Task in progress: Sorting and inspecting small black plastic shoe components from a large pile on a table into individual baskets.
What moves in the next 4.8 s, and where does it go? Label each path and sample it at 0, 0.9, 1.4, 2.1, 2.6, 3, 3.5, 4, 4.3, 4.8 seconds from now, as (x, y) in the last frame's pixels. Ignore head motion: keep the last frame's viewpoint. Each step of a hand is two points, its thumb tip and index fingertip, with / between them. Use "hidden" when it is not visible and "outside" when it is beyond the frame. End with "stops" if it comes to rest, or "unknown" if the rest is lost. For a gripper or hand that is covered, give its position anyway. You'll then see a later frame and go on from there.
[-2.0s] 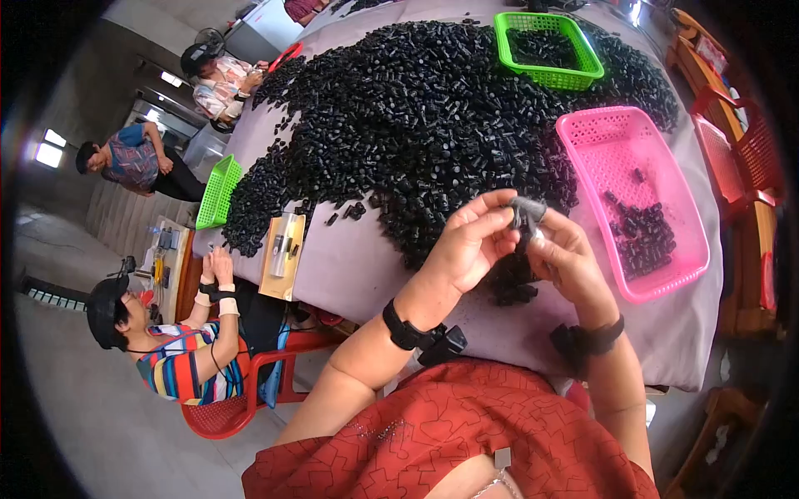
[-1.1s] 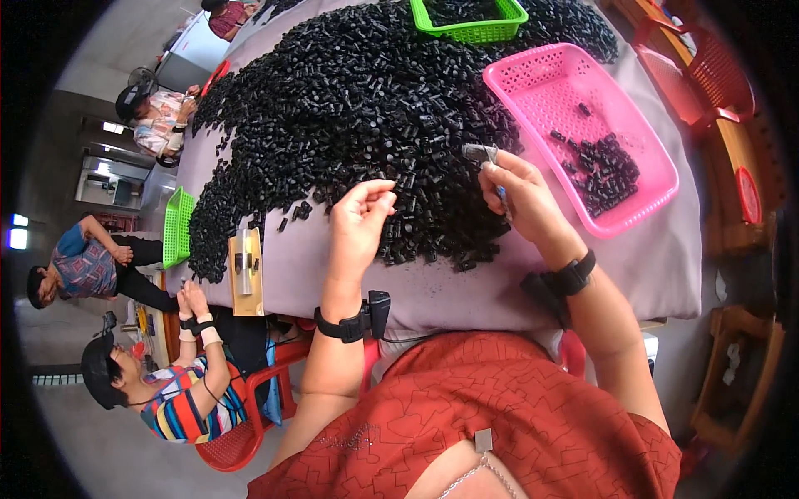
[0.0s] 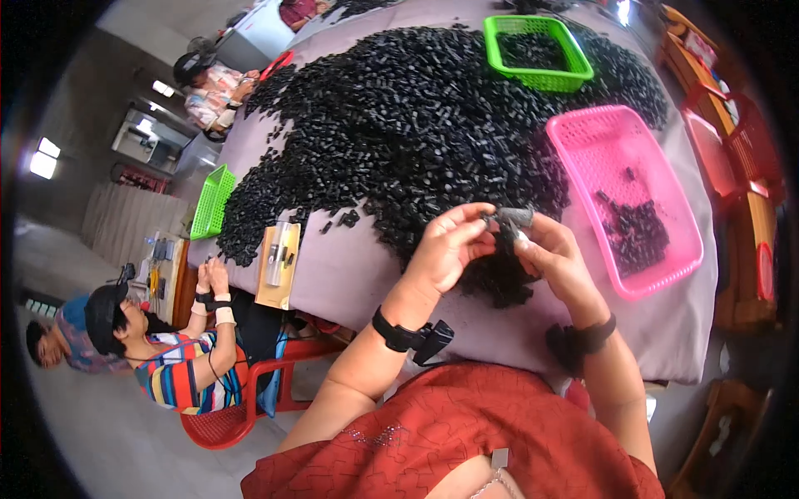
small trimming knife: (522, 238) (513, 251) stops
small black plastic piece: (491, 225) (488, 235) (487, 238) (487, 242) (485, 235) (485, 242) stops
right hand: (517, 239)/(504, 218) (509, 258)/(492, 227) (507, 259)/(492, 225) (506, 256)/(490, 234) (506, 261)/(490, 237) (508, 258)/(492, 244) stops

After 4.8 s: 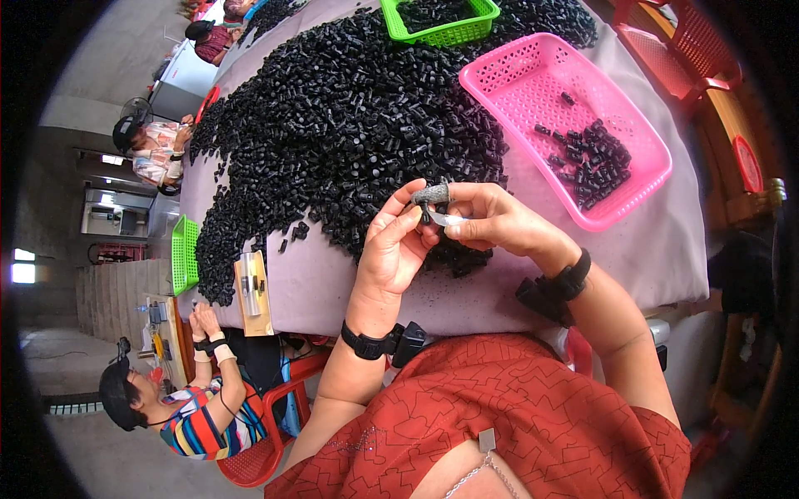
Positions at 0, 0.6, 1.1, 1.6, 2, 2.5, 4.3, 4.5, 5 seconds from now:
small trimming knife: (451, 221) (451, 221) (453, 217) (453, 220) (450, 195) hidden (488, 198) stops
small black plastic piece: (424, 216) (426, 216) (429, 216) (429, 217) (402, 178) hidden hidden hidden hidden
left hand: (414, 208)/(420, 182) (417, 209)/(420, 183) (418, 212)/(425, 185) (418, 209)/(422, 184) (393, 177)/(396, 156) (509, 169)/(510, 138) (369, 251)/(348, 229) (370, 244)/(351, 222) (402, 250)/(395, 214)
right hand: (448, 228)/(431, 218) (447, 228)/(430, 219) (448, 225)/(430, 216) (449, 225)/(430, 218) (445, 204)/(425, 189) (459, 186)/(456, 188) (471, 187)/(456, 176) stops

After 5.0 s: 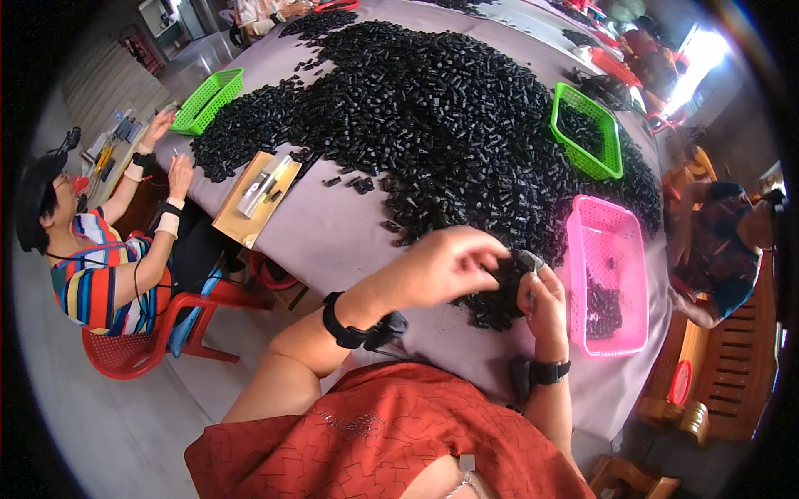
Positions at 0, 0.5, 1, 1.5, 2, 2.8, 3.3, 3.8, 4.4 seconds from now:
small trimming knife: (533, 287) (536, 291) (534, 288) (536, 289) (535, 290) (534, 289) (529, 287) (520, 284) (507, 295)
small black plastic piece: hidden hidden hidden hidden hidden hidden (372, 223) (473, 262) (484, 278)
left hand: (488, 283)/(503, 255) outside outside outside outside (470, 278)/(469, 277) (369, 229)/(369, 218) (472, 255)/(483, 251) (484, 263)/(492, 254)
right hand: (531, 274)/(524, 256) (536, 273)/(528, 255) (532, 271)/(525, 253) (532, 270)/(525, 254) (533, 271)/(525, 253) (532, 273)/(524, 255) (527, 274)/(519, 255) (520, 284)/(510, 262) (505, 303)/(496, 271)

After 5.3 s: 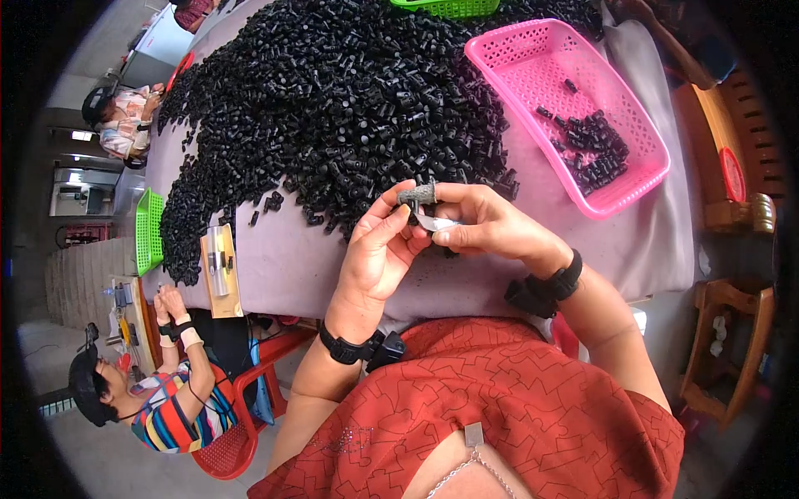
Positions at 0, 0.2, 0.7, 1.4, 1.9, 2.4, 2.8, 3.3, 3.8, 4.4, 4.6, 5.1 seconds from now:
small trimming knife: (439, 225) (437, 225) (442, 219) (439, 222) (437, 227) (438, 229) (437, 224) (446, 202) (455, 181) (454, 187) (453, 183) (444, 197)
left hand: (400, 208)/(410, 182) (399, 211)/(412, 186) (399, 213)/(416, 187) (402, 215)/(414, 189) (401, 210)/(408, 186) (399, 213)/(409, 190) (398, 210)/(408, 188) (503, 131)/(505, 97) (334, 191)/(332, 171) (385, 201)/(380, 189) (351, 201)/(349, 190) (377, 202)/(383, 191)
right hand: (436, 229)/(415, 217) (435, 236)/(414, 219) (436, 228)/(421, 225) (435, 228)/(416, 226) (432, 237)/(408, 221) (435, 235)/(407, 219) (431, 229)/(407, 220) (440, 191)/(437, 202) (446, 184)/(441, 188) (447, 184)/(435, 184) (446, 182)/(437, 185) (442, 207)/(422, 178)

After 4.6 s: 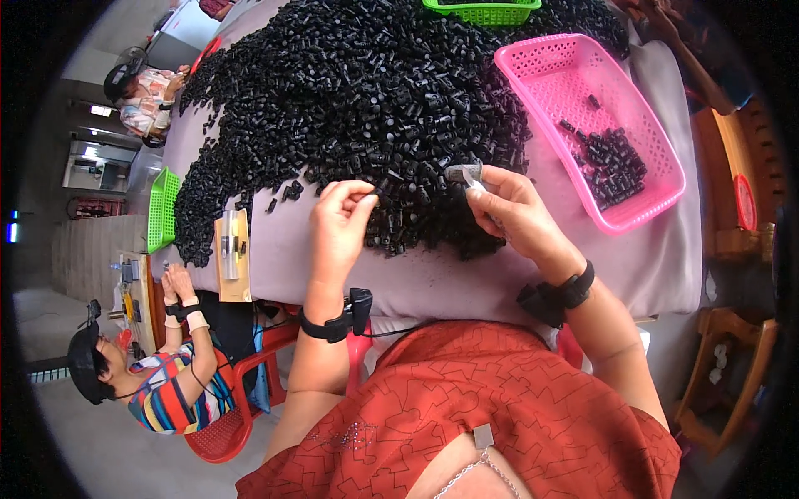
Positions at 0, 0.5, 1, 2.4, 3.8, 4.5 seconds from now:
small trimming knife: (476, 188) (466, 201) (462, 219) (471, 202) (460, 225) (462, 227)
small black plastic piece: hidden (412, 197) (438, 208) (423, 203) (434, 215) (435, 216)
left hand: (372, 197)/(371, 186) (398, 200)/(405, 190) (427, 203)/(440, 194) (411, 206)/(423, 186) (421, 205)/(430, 183) (424, 207)/(435, 181)
right hand: (469, 187)/(460, 189) (464, 211)/(446, 180) (457, 230)/(433, 184) (465, 205)/(444, 196) (459, 236)/(430, 200) (460, 235)/(438, 219)

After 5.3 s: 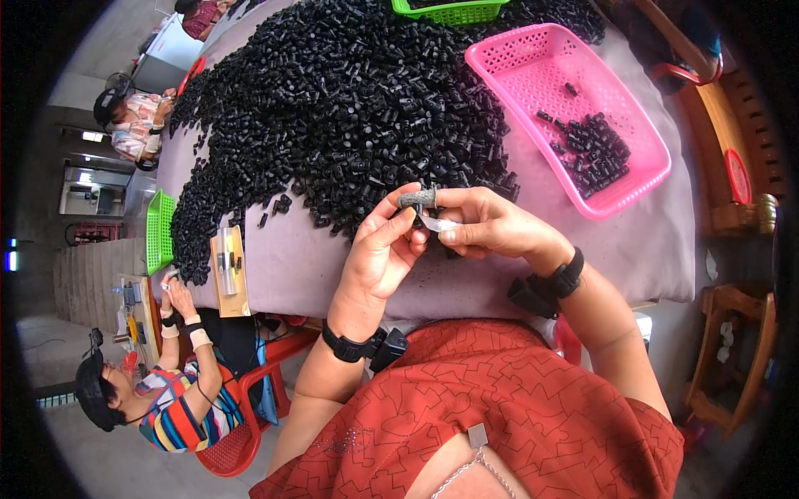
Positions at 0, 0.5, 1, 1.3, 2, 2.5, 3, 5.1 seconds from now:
small trimming knife: (444, 226) (443, 206) (455, 187) (461, 176) (459, 187) (443, 201) (439, 219) (442, 213)
small black plastic piece: hidden hidden hidden hidden (370, 186) (414, 202) (411, 203) (420, 214)
left hand: (406, 210)/(415, 184) (406, 201)/(414, 178) (538, 151)/(535, 118) (388, 173)/(391, 155) (379, 191)/(371, 178) (412, 206)/(410, 193) (401, 204)/(408, 194) (410, 208)/(415, 211)
right hand: (441, 232)/(412, 214) (439, 212)/(424, 216) (452, 183)/(455, 193) (454, 180)/(441, 167) (452, 183)/(434, 173) (442, 204)/(423, 186) (438, 226)/(413, 183) (438, 222)/(416, 201)

